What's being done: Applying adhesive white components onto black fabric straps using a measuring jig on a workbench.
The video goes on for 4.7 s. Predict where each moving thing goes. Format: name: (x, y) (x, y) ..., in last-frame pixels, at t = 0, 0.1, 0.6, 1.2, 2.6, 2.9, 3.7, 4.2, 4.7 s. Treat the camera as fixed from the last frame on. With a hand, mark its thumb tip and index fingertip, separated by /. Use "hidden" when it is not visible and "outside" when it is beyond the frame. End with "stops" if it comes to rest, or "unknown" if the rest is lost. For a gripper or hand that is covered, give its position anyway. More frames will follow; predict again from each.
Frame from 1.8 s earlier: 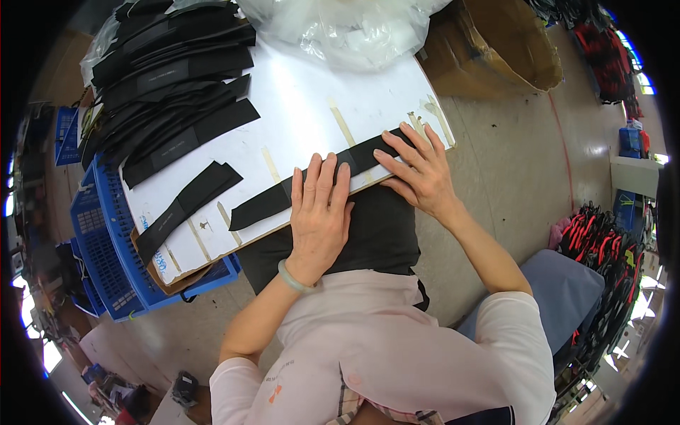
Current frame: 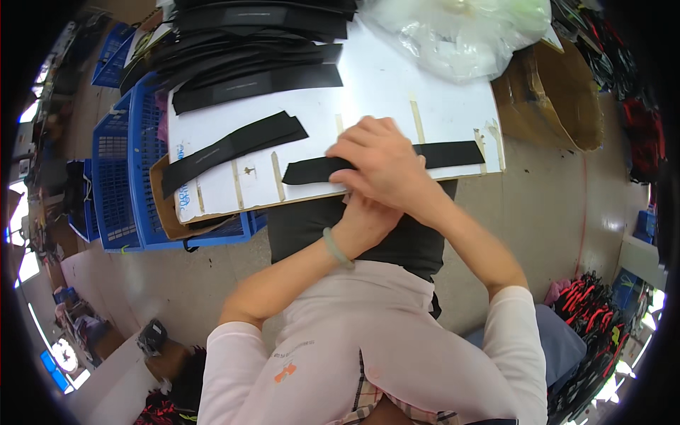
black fabric strap: (385, 161) (388, 164) (386, 168) (385, 165) (231, 160) stops
black fabric strap: (253, 85) (253, 85) (253, 85) (253, 85) (251, 94) (295, 101) (326, 60) (316, 70) (302, 67)
left hand: (404, 192)/(417, 162) (411, 191)/(424, 160) (413, 195)/(423, 160) (406, 196)/(421, 163) (216, 88)/(230, 68) (269, 68)/(292, 62) (318, 35)/(347, 43) (342, 41)/(341, 76) (345, 55)/(350, 66)
right hand: (353, 174)/(349, 152) (320, 175)/(314, 157) (306, 177)/(317, 170) (296, 169)/(300, 151) (280, 100)/(293, 104) (336, 132)/(346, 139) (368, 112)/(388, 90) (447, 55)/(447, 53) (454, 15)/(457, 23)

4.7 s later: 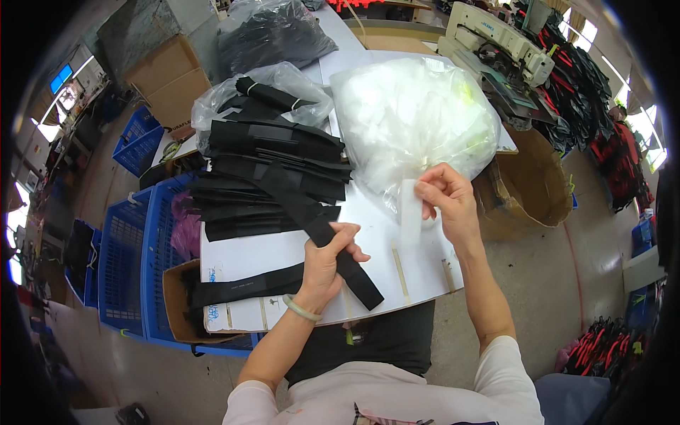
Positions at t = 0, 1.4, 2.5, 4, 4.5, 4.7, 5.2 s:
black fabric strap: (319, 229) (305, 256) (288, 254) (345, 248) (365, 297) (368, 298) (375, 301)
translucent white strip: (410, 210) (336, 258) (340, 280) hidden hidden hidden hidden
left hand: (349, 227)/(352, 234) (340, 257)/(337, 256) (259, 222)/(285, 243) (329, 304)/(322, 287) (303, 285)/(304, 264) (381, 326)/(391, 297) (385, 326)/(400, 299)
right hand: (420, 187)/(422, 191) (346, 278)/(351, 265) (351, 297)/(362, 286) (408, 267)/(413, 258) (401, 307)/(400, 293) (418, 295)/(417, 283) (425, 296)/(425, 288)

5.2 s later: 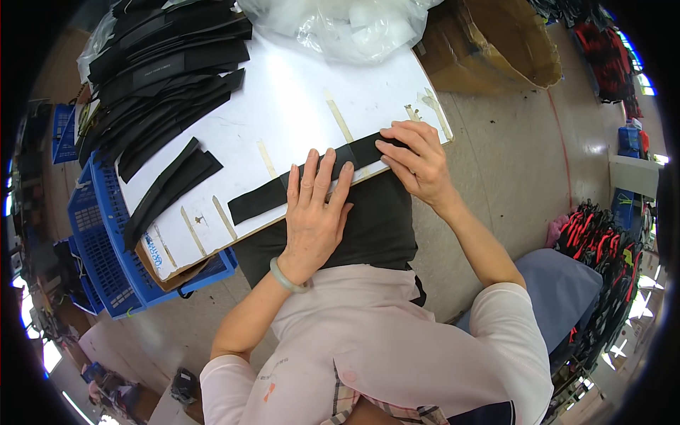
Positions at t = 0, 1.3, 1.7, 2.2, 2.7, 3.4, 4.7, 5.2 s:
black fabric strap: (321, 175) (321, 172) (325, 168) (324, 170) (328, 167) (325, 172) (166, 182) (166, 182)
black fabric strap: hidden hidden hidden hidden hidden hidden (128, 131) (156, 140)
left hand: (343, 206)/(352, 167) (348, 191)/(349, 164) (351, 190)/(353, 161) (349, 191)/(350, 163) (357, 193)/(353, 165) (367, 189)/(361, 157) (147, 186)/(133, 169) (142, 135)/(158, 118)
right hand: (387, 158)/(385, 146) (391, 155)/(386, 143) (394, 153)/(388, 141) (393, 154)/(386, 142) (304, 174)/(296, 160) (258, 207)/(263, 195) (148, 116)/(153, 116) (225, 148)/(236, 140)

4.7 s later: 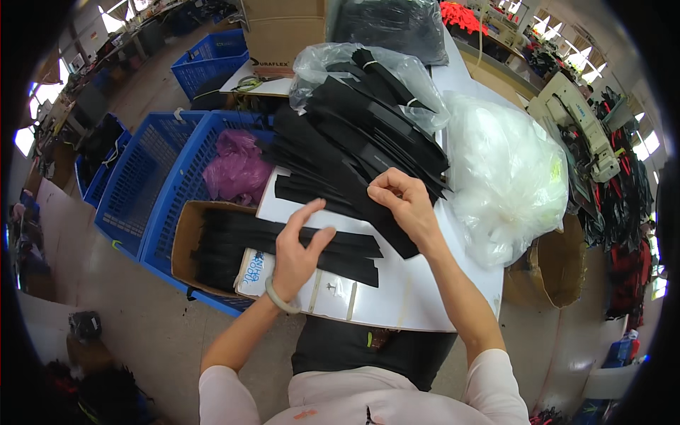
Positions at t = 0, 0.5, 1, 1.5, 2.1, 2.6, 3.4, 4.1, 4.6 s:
black fabric strap: (345, 178) (392, 227) (412, 244) (417, 240) (422, 235) (417, 240) (425, 239) (426, 238) (413, 235)
translucent white strip: hidden hidden hidden hidden hidden hidden hidden (470, 240) (448, 229)
left hand: (327, 230)/(323, 205) (400, 221)/(412, 221) (420, 217)/(429, 231) (429, 227)/(435, 240) (428, 220)/(440, 249) (419, 215)/(420, 242) (437, 208)/(432, 234) (457, 243)/(453, 236) (443, 241)/(440, 231)
right hand: (373, 192)/(373, 194) (420, 271)/(425, 270) (426, 277)/(428, 276) (418, 283)/(436, 266) (434, 280)/(440, 274) (437, 280)/(442, 272) (445, 278)/(451, 273) (481, 228)/(483, 229) (464, 222)/(462, 224)

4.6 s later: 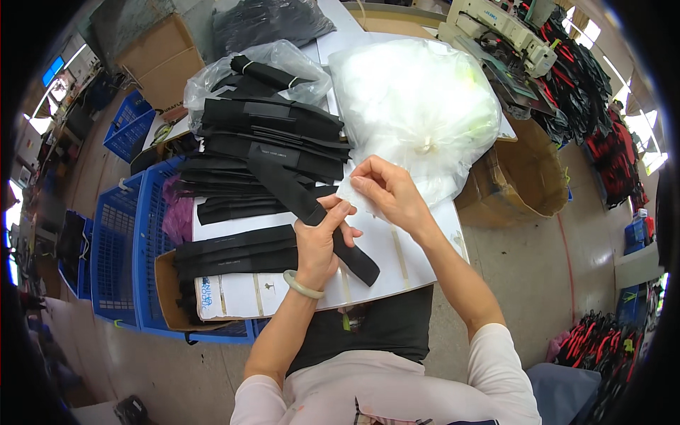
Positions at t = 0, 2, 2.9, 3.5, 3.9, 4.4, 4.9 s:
black fabric strap: (313, 212) (323, 251) (385, 189) (332, 209) (313, 218) (320, 225) (314, 226)
translucent white strip: (347, 191) (363, 280) (377, 257) (387, 240) (366, 246) hidden hidden
left hand: (345, 205)/(345, 196) (298, 211)/(308, 234) (400, 185)/(398, 189) (307, 173)/(331, 194) (286, 186)/(315, 207) (293, 191)/(314, 213) (292, 195)/(314, 215)
right hand: (360, 177)/(362, 180) (355, 289)/(364, 271) (406, 169)/(408, 166) (379, 256)/(390, 233) (368, 259)/(381, 244) (361, 259)/(369, 255) (354, 267)/(358, 253)

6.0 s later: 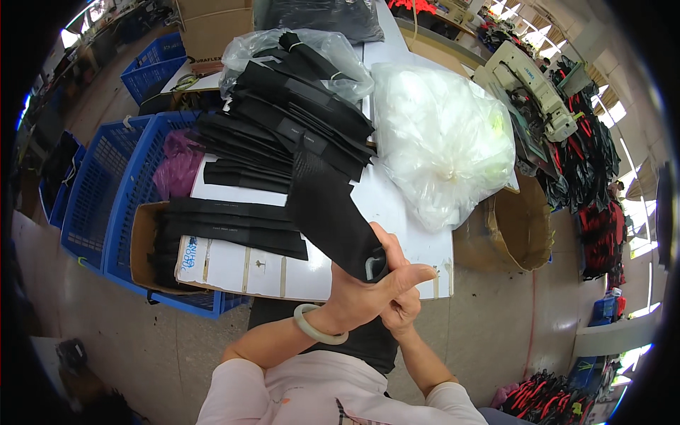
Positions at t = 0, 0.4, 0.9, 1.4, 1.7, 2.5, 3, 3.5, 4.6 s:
black fabric strap: (356, 250) (343, 230) (338, 226) (355, 281) (358, 283) (357, 283) (356, 281) (356, 283) (361, 281)
left hand: (429, 275)/(401, 265) (384, 225)/(377, 240) (341, 200)/(369, 206) (350, 311)/(372, 281) (360, 309)/(383, 280) (361, 306)/(385, 282) (369, 302)/(385, 283) (369, 304)/(384, 284) (364, 296)/(381, 280)
right hand: (365, 295)/(377, 293) (364, 296)/(372, 280) (379, 266)/(382, 259) (391, 304)/(396, 282) (395, 305)/(400, 282) (394, 302)/(399, 281) (398, 302)/(402, 282) (404, 298)/(409, 280) (420, 280)/(431, 275)

